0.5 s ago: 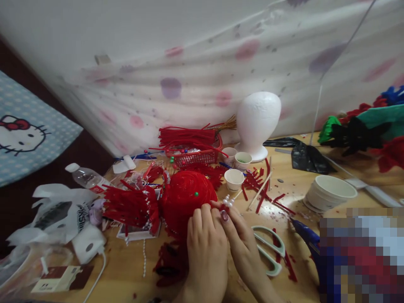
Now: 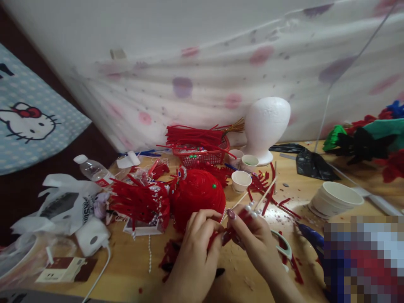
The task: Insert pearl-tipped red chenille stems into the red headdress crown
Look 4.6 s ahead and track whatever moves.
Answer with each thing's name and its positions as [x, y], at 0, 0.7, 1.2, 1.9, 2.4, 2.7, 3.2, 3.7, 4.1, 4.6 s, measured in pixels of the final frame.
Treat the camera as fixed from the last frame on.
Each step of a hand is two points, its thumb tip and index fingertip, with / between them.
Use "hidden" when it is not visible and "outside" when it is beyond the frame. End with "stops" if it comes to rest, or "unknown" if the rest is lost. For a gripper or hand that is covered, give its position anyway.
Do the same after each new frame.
pearl-tipped red chenille stem bunch: [237, 221] [204, 160] [199, 161] [192, 164] [187, 166] [192, 168] [193, 165] [194, 167] [196, 170] [182, 161]
left hand: [216, 232]/[226, 237] [187, 176]/[185, 167] [182, 177]/[179, 167] [181, 175]/[179, 171] [182, 175]/[179, 169] [170, 178]/[170, 161] [174, 198]/[173, 181] [176, 206]/[170, 188] [183, 214]/[174, 196] [180, 215]/[175, 198]
right hand: [231, 211]/[231, 227] [198, 162]/[203, 173] [196, 169]/[198, 177] [186, 174]/[186, 179] [182, 177]/[181, 180] [185, 177]/[185, 179] [190, 176]/[187, 177] [187, 176]/[188, 179] [188, 183]/[194, 189] [189, 181]/[185, 187]

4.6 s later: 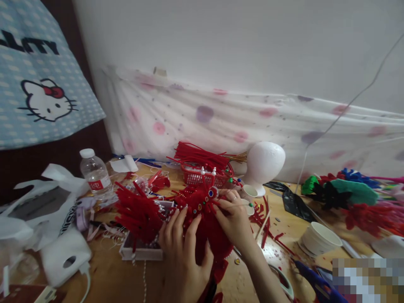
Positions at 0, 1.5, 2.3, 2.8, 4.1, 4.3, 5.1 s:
pearl-tipped red chenille stem bunch: [208, 181] [225, 195] [229, 199] [229, 195] [220, 186] [226, 196] [228, 196]
red beaded headdress crown: [207, 223] [202, 229] [200, 229] [203, 230] [199, 231] [198, 231] [203, 228]
left hand: [199, 238]/[200, 218] [203, 254]/[203, 235] [206, 253]/[205, 236] [204, 255]/[204, 238] [203, 247]/[177, 225] [203, 247]/[178, 224] [206, 257]/[191, 241]
right hand: [214, 202]/[208, 207] [220, 219]/[212, 207] [223, 213]/[218, 214] [222, 214]/[217, 212] [217, 211]/[208, 207] [217, 216]/[210, 206] [222, 221]/[216, 208]

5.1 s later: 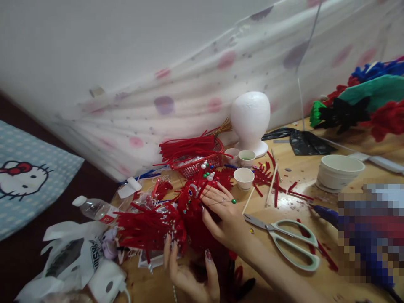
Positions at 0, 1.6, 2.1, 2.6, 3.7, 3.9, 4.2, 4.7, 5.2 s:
pearl-tipped red chenille stem bunch: [205, 181] [229, 191] [216, 180] [265, 194] [263, 222] [256, 221] [258, 214] [256, 217] [256, 219]
right hand: [205, 209]/[194, 199] [220, 209]/[209, 205] [210, 198]/[206, 198] [273, 207]/[267, 202] [259, 237]/[250, 239] [256, 233]/[249, 242] [250, 227]/[244, 230] [252, 229]/[246, 232] [255, 234]/[253, 241]

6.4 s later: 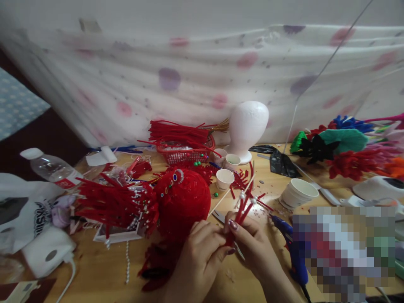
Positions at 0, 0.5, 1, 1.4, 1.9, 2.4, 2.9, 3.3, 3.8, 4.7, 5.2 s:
pearl-tipped red chenille stem bunch: [240, 215] [212, 165] [190, 161] [176, 165] [179, 161] [190, 157] [197, 159] [195, 163] [192, 165] [187, 162] [184, 167]
red beaded headdress crown: [184, 199] [182, 200] [180, 210] [180, 212] [179, 207] stops
left hand: [232, 246]/[234, 252] [162, 221]/[149, 198] [169, 215]/[147, 186] [175, 215]/[151, 186] [143, 162]/[145, 158] [192, 165]/[198, 165] [194, 169]/[198, 167] [194, 170]/[194, 171] [190, 175]/[192, 175] [194, 173]/[191, 173] [191, 179]/[189, 177]
right hand: [232, 227]/[227, 231] [195, 172]/[195, 178] [180, 183]/[179, 185] [183, 185]/[175, 185] [183, 188]/[173, 185] [187, 186]/[176, 183] [197, 199]/[196, 182] [196, 198]/[192, 182] [202, 199]/[192, 180] [201, 199]/[190, 181] [194, 200]/[182, 182]

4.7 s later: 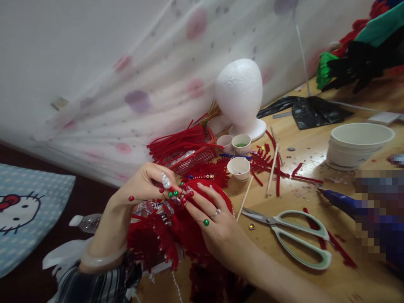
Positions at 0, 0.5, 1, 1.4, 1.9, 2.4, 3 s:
pearl-tipped red chenille stem bunch: [170, 185] [173, 190] [181, 176] [181, 177] [192, 176] [201, 188] [203, 186]
left hand: [178, 197]/[179, 196] [179, 204]/[177, 202] [180, 187]/[185, 188] [148, 172]/[172, 174] [191, 169]/[204, 162] [216, 186]/[224, 182] [234, 181]/[225, 193]

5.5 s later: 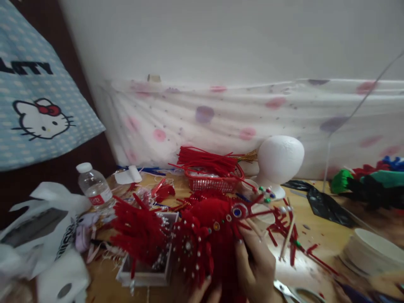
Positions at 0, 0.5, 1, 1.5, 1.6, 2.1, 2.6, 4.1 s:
pearl-tipped red chenille stem bunch: [258, 210] [254, 211] [250, 211] [251, 215] [252, 215] [258, 229] [263, 239] [258, 232]
red beaded headdress crown: hidden [221, 247] [221, 247] [222, 250] [221, 247] [217, 247] [215, 247] [215, 224]

